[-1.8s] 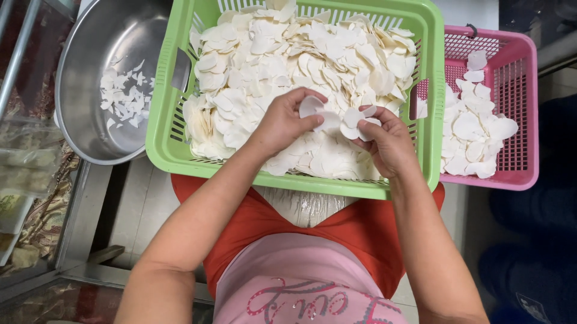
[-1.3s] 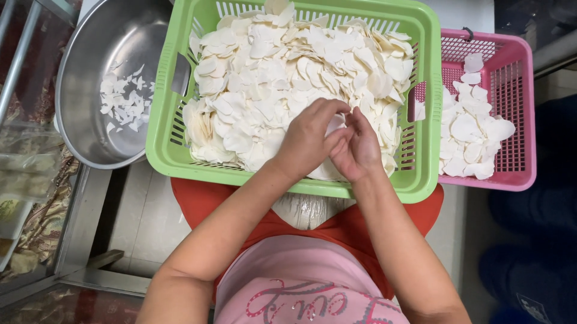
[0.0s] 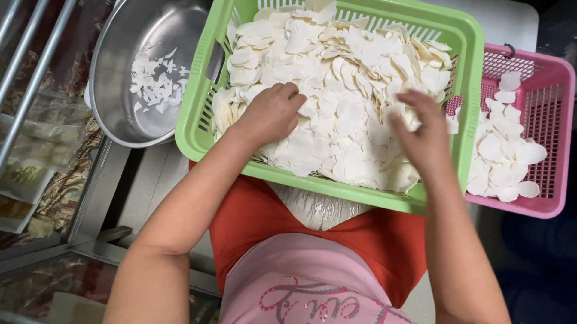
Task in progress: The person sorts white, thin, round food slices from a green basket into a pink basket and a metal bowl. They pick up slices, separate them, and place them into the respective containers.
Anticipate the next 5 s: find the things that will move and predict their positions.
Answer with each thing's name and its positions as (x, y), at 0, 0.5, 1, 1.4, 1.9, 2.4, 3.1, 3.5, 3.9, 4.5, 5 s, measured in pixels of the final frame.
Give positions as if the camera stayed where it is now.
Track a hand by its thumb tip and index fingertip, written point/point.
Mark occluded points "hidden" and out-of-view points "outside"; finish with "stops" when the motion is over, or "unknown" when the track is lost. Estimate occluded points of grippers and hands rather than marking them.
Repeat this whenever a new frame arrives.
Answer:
overlapping white slices: hidden (307, 95) (292, 98) (298, 101) (328, 103) (379, 110) hidden hidden hidden hidden hidden
bunch of white slices: hidden hidden hidden (354, 123) (375, 120) (369, 123) (495, 121) hidden hidden hidden hidden
white slice fragment: hidden hidden hidden hidden hidden hidden hidden hidden hidden (335, 110) (244, 58)
left hand: (294, 112)/(301, 100) (300, 97)/(310, 81) (293, 112)/(293, 65) (301, 99)/(297, 86) (322, 103)/(322, 88) (368, 97)/(378, 69) (326, 155)/(330, 155) (215, 79)/(221, 76) (308, 113)/(315, 108) (330, 115)/(331, 107) (245, 61)/(243, 52)
right hand: (392, 118)/(396, 98) (317, 148)/(318, 115) (327, 141)/(327, 122) (356, 123)/(357, 101) (388, 106)/(378, 90) (390, 111)/(375, 93) (477, 115)/(490, 99) (354, 158)/(352, 142) (329, 128)/(333, 116) (358, 124)/(353, 112) (359, 123)/(357, 111)

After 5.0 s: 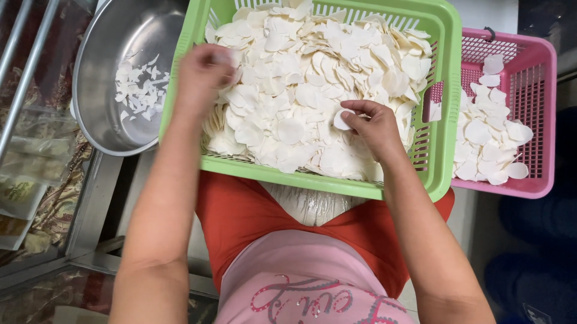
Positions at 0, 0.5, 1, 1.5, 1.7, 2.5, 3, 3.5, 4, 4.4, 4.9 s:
bunch of round white slices: (343, 120) (349, 125) (354, 129) (359, 134) (368, 131) (374, 130) (371, 123) (368, 116) (374, 111) (395, 108) (529, 112)
few round white slices: hidden hidden (282, 105) (316, 129) (315, 127) (311, 119) (318, 114) (327, 109) (335, 103) hidden hidden
left hand: (228, 63)/(226, 53) (287, 136)/(294, 115) (279, 104)/(291, 90) (316, 135)/(322, 125) (318, 143)/(323, 132) (326, 114)/(323, 109) (320, 118)/(326, 106) (327, 107)/(328, 109) (339, 81)/(342, 78) (408, 79)/(404, 70) (351, 118)/(355, 118)
right hand: (345, 118)/(343, 106) (320, 132)/(324, 125) (342, 128)/(341, 114) (354, 143)/(350, 131) (363, 136)/(356, 123) (376, 138)/(370, 124) (338, 131)/(346, 113) (374, 117)/(376, 101) (385, 110)/(382, 96) (405, 94)/(388, 87) outside/(562, 87)

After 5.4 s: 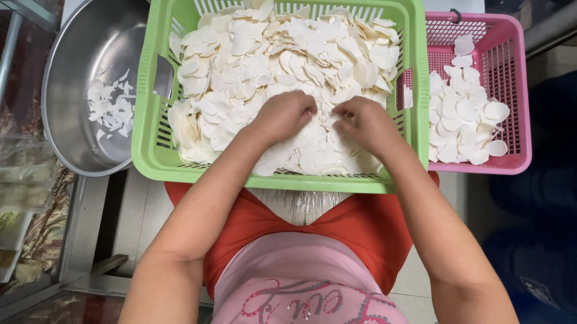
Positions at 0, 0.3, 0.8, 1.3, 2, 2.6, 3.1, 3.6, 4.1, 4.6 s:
bunch of white slice fragments: hidden (316, 106) (324, 101) (320, 94) (204, 101) (105, 106) (105, 106) (105, 106) hidden hidden
bunch of white slices: hidden hidden hidden hidden (310, 134) (320, 136) (338, 124) (342, 135) (346, 133) (331, 120)
left hand: (306, 115)/(311, 113) (317, 111)/(319, 104) (320, 107)/(325, 101) (312, 72)/(320, 82) (99, 72)/(59, 54) (296, 147)/(298, 133) (283, 125)/(284, 114) (309, 141)/(309, 125) (284, 118)/(289, 103) (317, 105)/(330, 75)
right hand: (341, 127)/(337, 113) (355, 118)/(350, 110) (343, 103)/(344, 88) (332, 98)/(328, 83) (311, 141)/(313, 127) (327, 140)/(326, 131) (341, 130)/(338, 116) (349, 129)/(334, 124) (338, 134)/(337, 123) (350, 131)/(342, 113)

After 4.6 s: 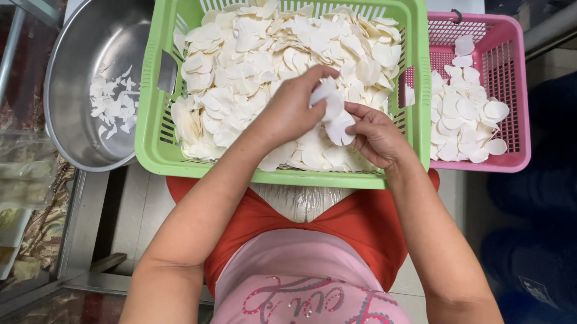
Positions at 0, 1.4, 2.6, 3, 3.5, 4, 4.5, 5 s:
bunch of white slices: (336, 119) (341, 132) hidden hidden hidden hidden hidden hidden
bunch of white slices: hidden hidden hidden (315, 78) (316, 92) (297, 96) stops
left hand: (324, 104)/(337, 74) (340, 102)/(348, 97) (267, 106)/(266, 89) (263, 91)/(270, 81) (305, 100)/(295, 81) (296, 99)/(277, 72) (295, 99)/(283, 74) (290, 98)/(277, 65)
right hand: (354, 131)/(346, 112) (353, 114)/(341, 108) (303, 79)/(300, 64) (321, 78)/(323, 67) (329, 94)/(332, 84) (313, 93)/(311, 95) (325, 94)/(312, 97) (328, 95)/(307, 88)

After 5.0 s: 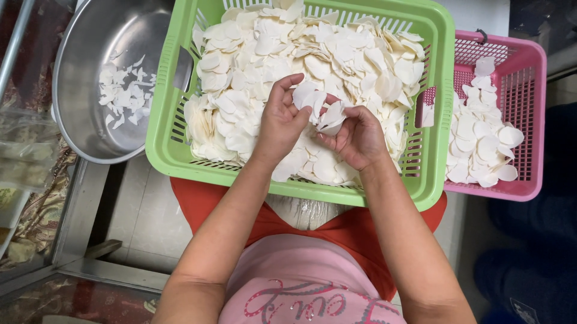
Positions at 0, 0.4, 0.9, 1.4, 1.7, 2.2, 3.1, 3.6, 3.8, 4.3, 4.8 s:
bunch of white slices: (321, 108) (323, 111) (341, 119) (336, 128) (334, 118) (400, 124) hidden hidden hidden hidden hidden
stack of white slices: hidden hidden hidden hidden hidden hidden (317, 81) (321, 99) (322, 101) (329, 96) (327, 110)
left hand: (311, 109)/(302, 75) (310, 111)/(300, 77) (310, 112)/(294, 78) (303, 102)/(297, 88) (306, 94)/(300, 75) (329, 78)/(346, 75) (305, 87)/(308, 72) (307, 94)/(315, 87) (312, 97)/(315, 91) (304, 94)/(309, 89) (322, 102)/(320, 94)
right hand: (350, 109)/(328, 99) (335, 118)/(330, 107) (334, 110)/(337, 99) (345, 99)/(326, 102) (348, 98)/(336, 98) (410, 104)/(409, 100) (386, 91)/(388, 71) (331, 105)/(334, 95) (333, 103)/(336, 97) (350, 98)/(352, 91) (335, 91)/(329, 94)

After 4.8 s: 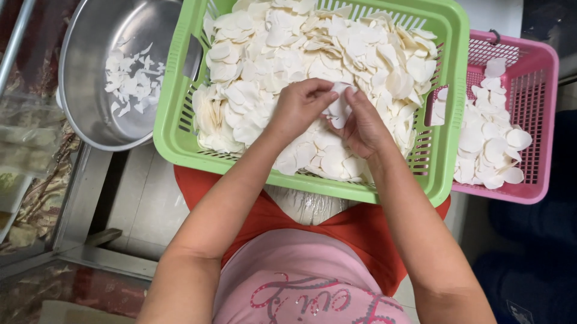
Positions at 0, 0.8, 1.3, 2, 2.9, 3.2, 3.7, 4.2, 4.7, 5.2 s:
small white slice: hidden hidden (282, 90) (273, 103) hidden hidden hidden hidden hidden hidden
bunch of white slices: hidden hidden hidden (331, 114) (416, 117) (448, 118) hidden hidden hidden hidden
left hand: (335, 96)/(333, 88) (306, 120)/(306, 114) (279, 90)/(281, 77) (281, 86)/(280, 80) (386, 151)/(391, 113) (306, 76)/(326, 61) (320, 102)/(333, 87) (316, 98)/(325, 87) (338, 89)/(336, 86) (334, 94)/(337, 85)
right hand: (348, 85)/(342, 89) (485, 110)/(510, 85) (305, 128)/(314, 106) (338, 111)/(335, 99) (386, 106)/(367, 102) (476, 96)/(463, 87) (459, 97)/(475, 82) (344, 115)/(348, 98) (356, 113)/(362, 98) (358, 112)/(355, 96)

